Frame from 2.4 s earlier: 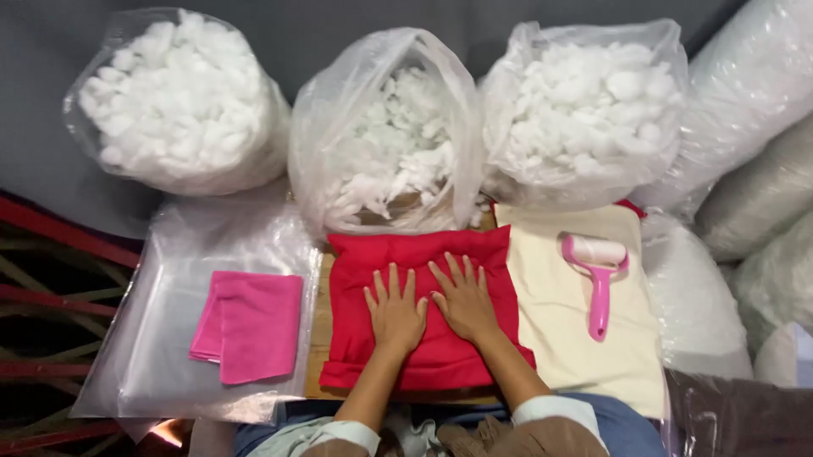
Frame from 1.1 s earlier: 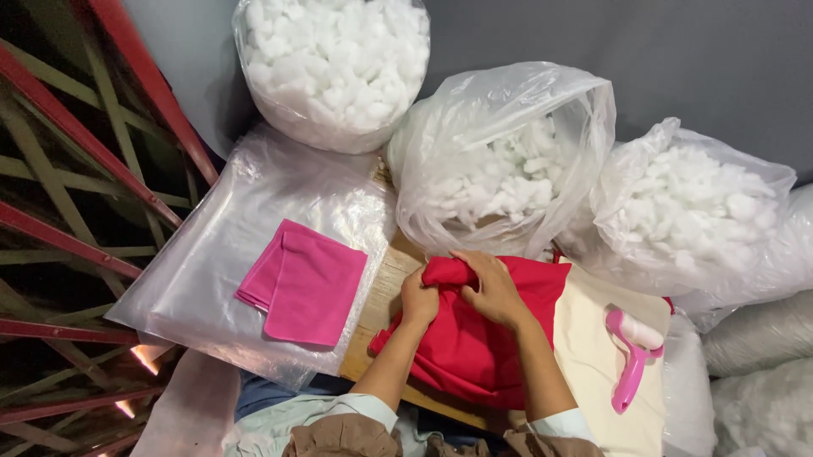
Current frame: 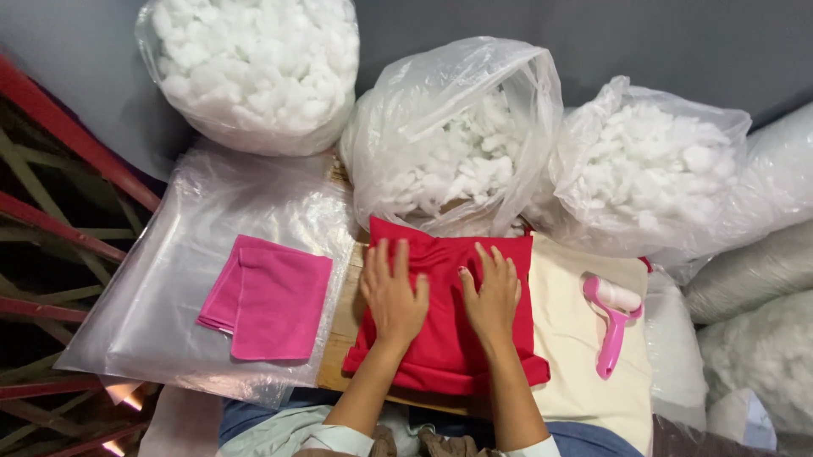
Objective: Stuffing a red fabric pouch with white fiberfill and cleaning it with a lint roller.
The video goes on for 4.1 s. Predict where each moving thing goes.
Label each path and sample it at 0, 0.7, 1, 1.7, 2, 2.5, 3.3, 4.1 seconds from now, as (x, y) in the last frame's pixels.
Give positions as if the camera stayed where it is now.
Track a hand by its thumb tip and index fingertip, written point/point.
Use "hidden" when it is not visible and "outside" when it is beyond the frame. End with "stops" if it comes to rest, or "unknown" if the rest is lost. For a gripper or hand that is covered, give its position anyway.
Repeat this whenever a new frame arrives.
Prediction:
red fabric pouch: (445, 308) (445, 308) (445, 308) (449, 312) (492, 359) (500, 395) (453, 356) (458, 334)
left hand: (421, 279)/(404, 241) (455, 301)/(444, 267) (448, 307)/(440, 281) (373, 375)/(372, 359) (369, 314)/(371, 306) (352, 304)/(375, 298) (387, 380)/(395, 334) (446, 339)/(448, 304)
right hand: (463, 272)/(477, 246) (470, 294)/(480, 266) (464, 308)/(471, 288) (545, 368)/(537, 359) (623, 338)/(620, 320) (656, 365)/(664, 353) (539, 383)/(524, 339) (485, 328)/(488, 310)

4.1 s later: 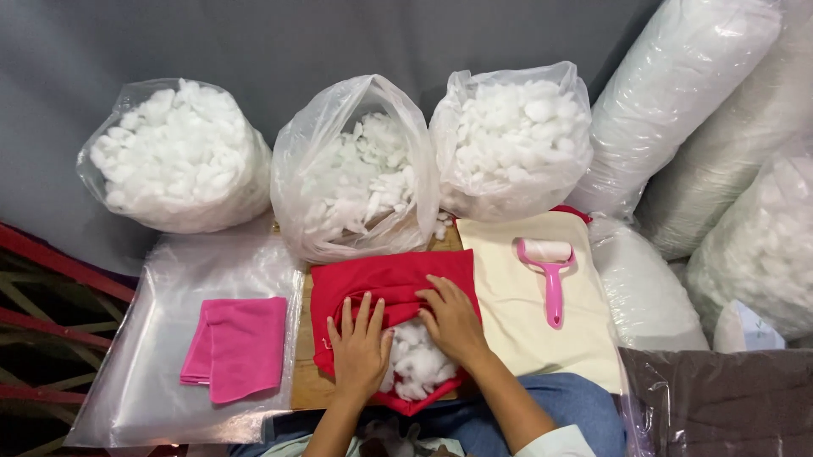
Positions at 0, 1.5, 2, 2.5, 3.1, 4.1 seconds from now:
handful of white fiberfill: hidden (374, 236) (382, 262) (384, 210) (383, 348) (399, 357)
left hand: (391, 332)/(381, 301) (350, 240)/(348, 234) (369, 255)/(373, 251) (354, 217)/(356, 200) (379, 365)/(367, 324) (375, 352)/(380, 343)
right hand: (421, 312)/(419, 295) (401, 230)/(402, 211) (392, 259)/(386, 244) (394, 197)/(398, 192) (392, 367)/(377, 345) (428, 351)/(415, 344)

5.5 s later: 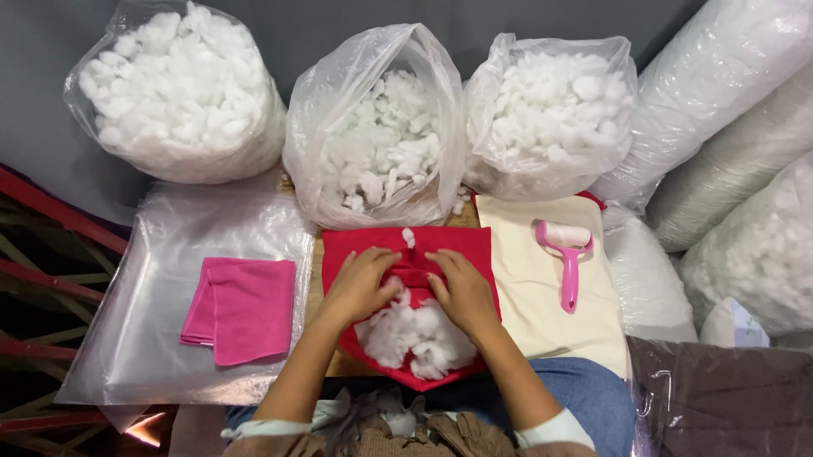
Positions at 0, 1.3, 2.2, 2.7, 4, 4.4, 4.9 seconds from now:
handful of white fiberfill: (406, 328) (425, 344) (430, 346) (430, 346) hidden hidden hidden
handful of white fiberfill: hidden hidden hidden hidden (361, 168) (393, 172) (417, 306)
left hand: (397, 289)/(401, 255) (411, 344)/(407, 342) (401, 366)/(419, 315) (409, 337)/(398, 283) (349, 169)/(350, 166) (374, 183)/(373, 181) (394, 330)/(404, 295)
right hand: (429, 276)/(426, 255) (446, 360)/(440, 351) (434, 380)/(421, 330) (439, 328)/(432, 281) (366, 175)/(362, 158) (418, 174)/(412, 162) (430, 319)/(434, 279)

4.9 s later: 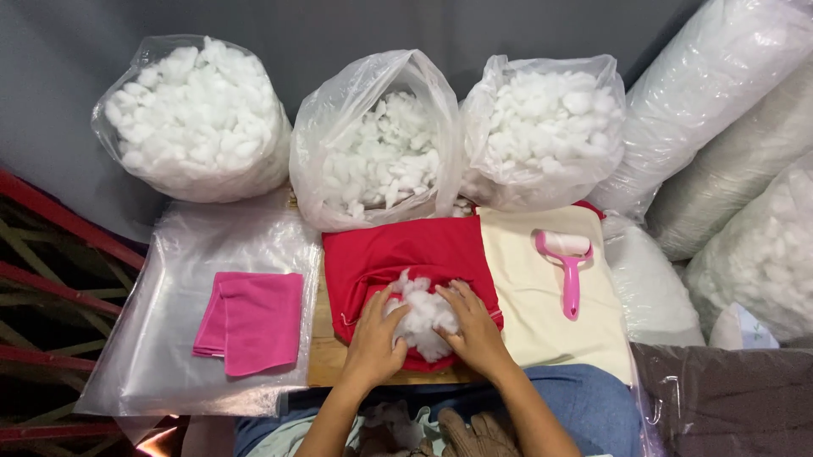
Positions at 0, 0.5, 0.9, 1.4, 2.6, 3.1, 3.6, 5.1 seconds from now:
handful of white fiberfill: (422, 316) (425, 324) (419, 322) (421, 324) (413, 320) (408, 325) hidden hidden
left hand: (400, 340)/(408, 305) (377, 325)/(382, 316) (414, 335)/(408, 328) (408, 326)/(408, 315) (394, 343)/(397, 323) (383, 316)/(386, 308) (416, 330)/(417, 296) (424, 355)/(428, 302)
right hand: (435, 328)/(438, 289) (459, 306)/(456, 299) (432, 350)/(422, 328) (437, 332)/(427, 309) (423, 352)/(435, 345) (430, 314)/(420, 309) (426, 314)/(421, 289) (428, 326)/(431, 295)

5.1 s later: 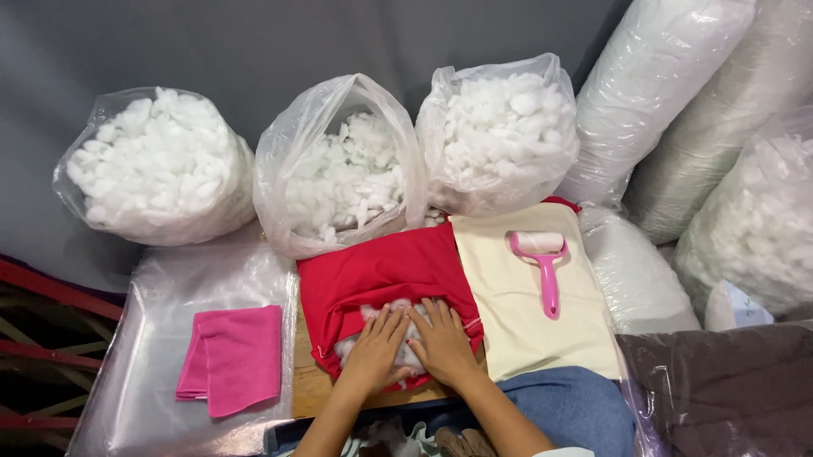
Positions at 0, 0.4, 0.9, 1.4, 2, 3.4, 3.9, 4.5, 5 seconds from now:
handful of white fiberfill: hidden hidden (373, 202) (372, 182) (398, 334) (399, 338) hidden hidden hidden
small tuft of white fiberfill: hidden hidden hidden hidden (381, 257) (381, 257) (380, 260) (375, 333) hidden
left hand: (411, 370)/(407, 316) (358, 276)/(356, 253) (369, 217)/(370, 210) (351, 189)/(354, 185) (381, 343)/(381, 340) (400, 352)/(392, 324) (373, 286)/(372, 274) (359, 355)/(360, 333) (392, 355)/(383, 342)
right hand: (409, 340)/(410, 308) (413, 290)/(404, 264) (384, 211)/(373, 198) (387, 176)/(391, 170) (423, 338)/(412, 329) (401, 340)/(397, 313) (389, 279)/(376, 258) (385, 346)/(387, 324) (411, 328)/(406, 307)

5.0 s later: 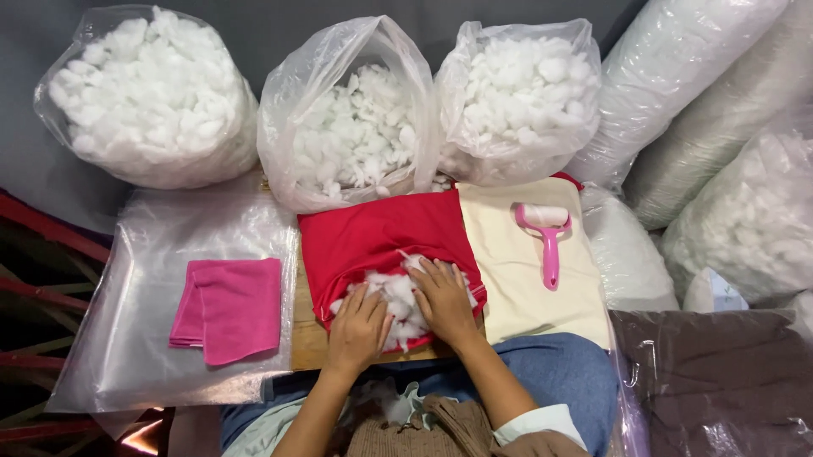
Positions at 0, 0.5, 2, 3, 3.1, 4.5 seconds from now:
red fabric pouch: (390, 267) (390, 267) (395, 264) (415, 245) (413, 256) (402, 280)
left hand: (395, 314)/(386, 301) (405, 362)/(391, 293) (328, 300)/(324, 301) (245, 251)/(245, 210) (270, 293)/(280, 263) (397, 290)/(382, 269)
right hand: (415, 290)/(410, 269) (412, 334)/(399, 288) (477, 266)/(478, 263) (585, 224)/(578, 211) (553, 260)/(542, 260) (421, 280)/(433, 258)

